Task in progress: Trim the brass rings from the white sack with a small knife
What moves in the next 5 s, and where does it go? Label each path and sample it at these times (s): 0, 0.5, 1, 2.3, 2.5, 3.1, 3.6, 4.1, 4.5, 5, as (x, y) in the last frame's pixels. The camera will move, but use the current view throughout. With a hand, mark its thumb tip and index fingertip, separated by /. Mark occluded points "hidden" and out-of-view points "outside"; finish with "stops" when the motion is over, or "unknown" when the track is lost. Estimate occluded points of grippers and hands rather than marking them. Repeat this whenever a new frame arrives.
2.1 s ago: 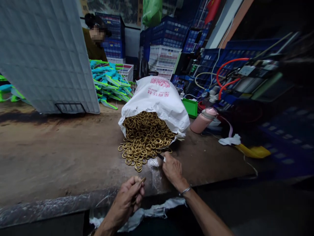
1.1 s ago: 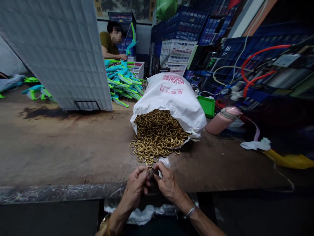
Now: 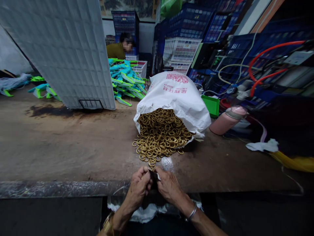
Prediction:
small knife: (156, 175) (166, 157) (167, 156) (161, 164) (160, 165) (158, 166) (159, 164) (160, 163) (152, 172) (161, 159)
handful of brass rings: (148, 177) (147, 188) (144, 186) (147, 172) (147, 172) (143, 173) (146, 174) (146, 175) (142, 176) (144, 182)
left hand: (152, 171)/(150, 175) (152, 176)/(152, 182) (148, 170)/(149, 173) (149, 170)/(154, 170) (150, 170)/(152, 173) (151, 169)/(149, 174) (150, 170)/(150, 173) (150, 171)/(150, 174) (151, 171)/(148, 175) (148, 167)/(149, 172)
right hand: (161, 181)/(153, 174) (171, 162)/(166, 156) (167, 158)/(165, 158) unknown

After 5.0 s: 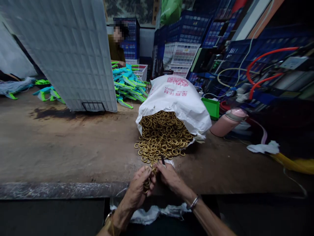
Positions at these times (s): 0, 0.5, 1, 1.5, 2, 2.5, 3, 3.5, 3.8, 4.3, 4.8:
small knife: (163, 161) (162, 164) (161, 168) (161, 166) (162, 166) (156, 174) (164, 166) (163, 166) (160, 172) (160, 167) (162, 165)
handful of brass rings: (148, 183) (145, 180) (144, 175) (145, 176) (146, 177) (144, 176) (146, 181) (145, 185) (144, 187) (147, 178) (147, 179)
left hand: (151, 168)/(152, 173) (150, 170)/(145, 172) (149, 169)/(147, 170) (152, 172)/(150, 173) (151, 170)/(150, 174) (152, 172)/(149, 174) (152, 176)/(150, 177) (149, 170)/(148, 176) (149, 172)/(148, 175) (153, 174)/(152, 177) (153, 173)/(154, 180)
right hand: (158, 162)/(157, 172) (153, 168)/(153, 170) (153, 167)/(153, 170) (153, 165)/(156, 172) (157, 165)/(157, 172) (163, 180)/(154, 173) (160, 166)/(159, 172) (153, 169)/(154, 174) (154, 170)/(153, 175) (153, 167)/(156, 177) (154, 167)/(157, 177)

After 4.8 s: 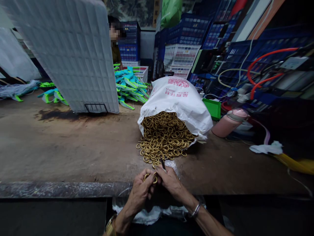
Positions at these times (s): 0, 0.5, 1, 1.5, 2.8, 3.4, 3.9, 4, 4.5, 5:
small knife: (163, 165) (163, 173) (161, 169) (153, 165) (163, 164) (168, 161) (159, 173) (163, 171) (165, 168) (166, 165)
handful of brass rings: (149, 178) (147, 177) (148, 184) (141, 213) hidden hidden hidden hidden hidden hidden
left hand: (155, 173)/(156, 180) (153, 173)/(152, 178) (154, 178)/(151, 184) (147, 199)/(148, 204) (148, 177)/(148, 176) (158, 164)/(158, 168) (155, 165)/(155, 165) (154, 164)/(155, 164) (156, 167)/(157, 166) (158, 169)/(156, 172)
right hand: (156, 167)/(159, 177) (158, 171)/(156, 175) (167, 176)/(161, 171) (157, 168)/(153, 164) (159, 166)/(158, 168) (159, 167)/(163, 170) (158, 173)/(154, 172) (158, 169)/(156, 171) (155, 167)/(158, 170) (158, 166)/(160, 171)

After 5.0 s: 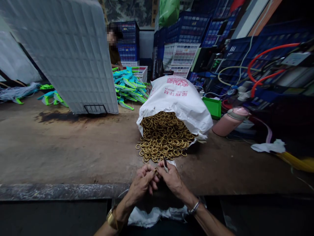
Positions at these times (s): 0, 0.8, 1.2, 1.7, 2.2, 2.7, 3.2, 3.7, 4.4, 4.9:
small knife: (166, 165) (160, 166) (162, 170) (162, 167) (166, 168) (165, 161) (165, 164) (157, 170) (167, 171) (160, 172)
handful of brass rings: (156, 172) (150, 178) (143, 174) (142, 179) hidden hidden hidden hidden (142, 180) (141, 181)
left hand: (157, 170)/(155, 173) (154, 175)/(152, 179) (143, 170)/(142, 173) (145, 167)/(145, 175) (152, 165)/(153, 164) (157, 167)/(158, 171) (156, 167)/(154, 174) (153, 166)/(152, 172) (144, 166)/(145, 171) (144, 167)/(144, 173)
right hand: (157, 166)/(159, 171) (170, 171)/(164, 167) (162, 172)/(161, 168) (165, 170)/(161, 168) (160, 166)/(159, 168) (158, 163)/(160, 173) (157, 166)/(159, 171) (161, 174)/(156, 172) (167, 173)/(166, 170) (164, 175)/(162, 172)

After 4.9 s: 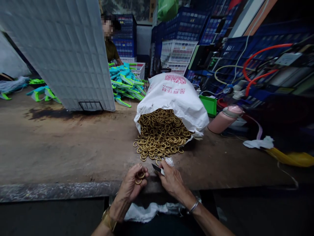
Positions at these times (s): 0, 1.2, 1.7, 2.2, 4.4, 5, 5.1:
handful of brass rings: (139, 178) (150, 173) (149, 171) (147, 172) hidden hidden hidden
left hand: (142, 164)/(142, 170) (153, 170)/(152, 174) (150, 168)/(149, 174) (150, 167)/(148, 173) unknown
right hand: (162, 172)/(159, 169) (153, 166)/(156, 170) (157, 167)/(156, 171) (162, 178)/(154, 171) unknown

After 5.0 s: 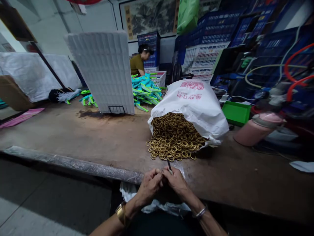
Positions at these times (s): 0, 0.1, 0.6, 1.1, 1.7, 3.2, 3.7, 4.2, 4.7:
small knife: (170, 167) (168, 167) (166, 172) (166, 168) (152, 159) (173, 163) (170, 165) (164, 173) (159, 160)
handful of brass rings: hidden hidden (160, 174) (162, 178) (142, 181) (160, 170) (158, 179) (157, 178) (147, 179)
left hand: (165, 174)/(162, 181) (163, 173)/(160, 181) (160, 169)/(157, 175) (162, 174)/(159, 182) (146, 170)/(149, 168) (164, 169)/(165, 170) (164, 168)/(162, 173) (160, 167)/(159, 172) (150, 166)/(151, 172)
right hand: (163, 170)/(164, 176) (161, 169)/(163, 176) (166, 174)/(163, 177) (173, 176)/(167, 171) (159, 162)/(155, 159) (163, 167)/(164, 170) (163, 166)/(165, 172) (168, 178)/(162, 176) (162, 165)/(160, 162)

